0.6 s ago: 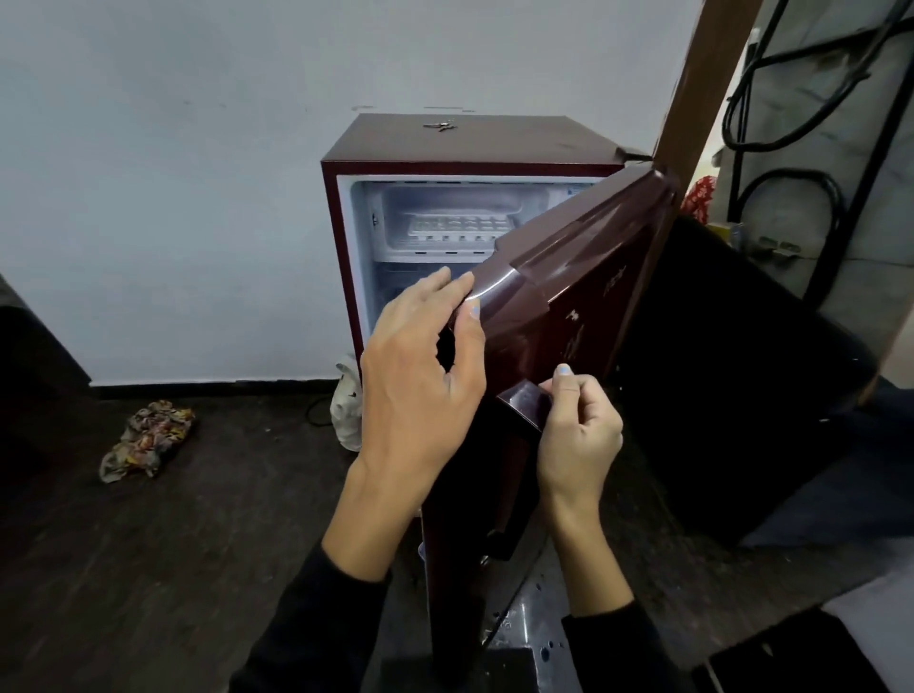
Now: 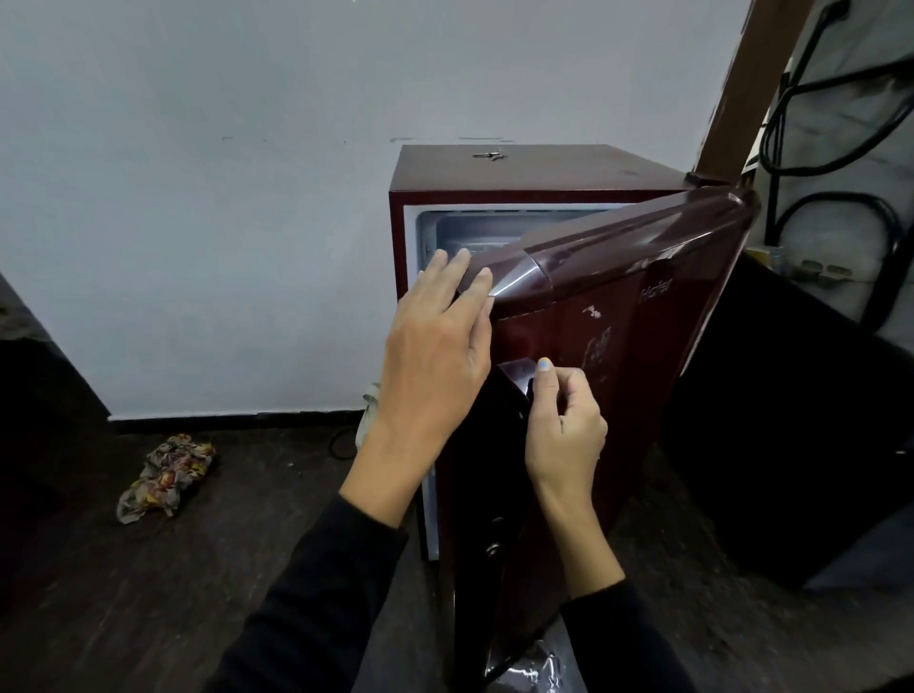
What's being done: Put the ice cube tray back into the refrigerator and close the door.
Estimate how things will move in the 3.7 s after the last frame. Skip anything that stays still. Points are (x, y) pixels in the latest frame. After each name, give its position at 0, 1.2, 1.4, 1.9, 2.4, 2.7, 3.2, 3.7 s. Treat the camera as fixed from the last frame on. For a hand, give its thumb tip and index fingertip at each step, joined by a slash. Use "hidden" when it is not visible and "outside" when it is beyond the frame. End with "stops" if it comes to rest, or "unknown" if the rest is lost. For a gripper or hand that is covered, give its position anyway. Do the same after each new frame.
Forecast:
maroon refrigerator door: (574, 407) (516, 356) (516, 350) (513, 341) (513, 343) (513, 345) (513, 350) (513, 369)
left hand: (480, 300)/(480, 271) (429, 250)/(414, 206) (425, 241)/(411, 200) (427, 236)/(407, 195) (427, 238)/(406, 195) (428, 239)/(406, 196) (428, 241)/(406, 196) (444, 247)/(428, 214)
right hand: (547, 360)/(531, 386) (416, 325)/(428, 328) (410, 316)/(426, 320) (406, 311)/(425, 323) (406, 313)/(422, 319) (407, 313)/(423, 322) (406, 317)/(419, 319) (474, 239)/(491, 225)

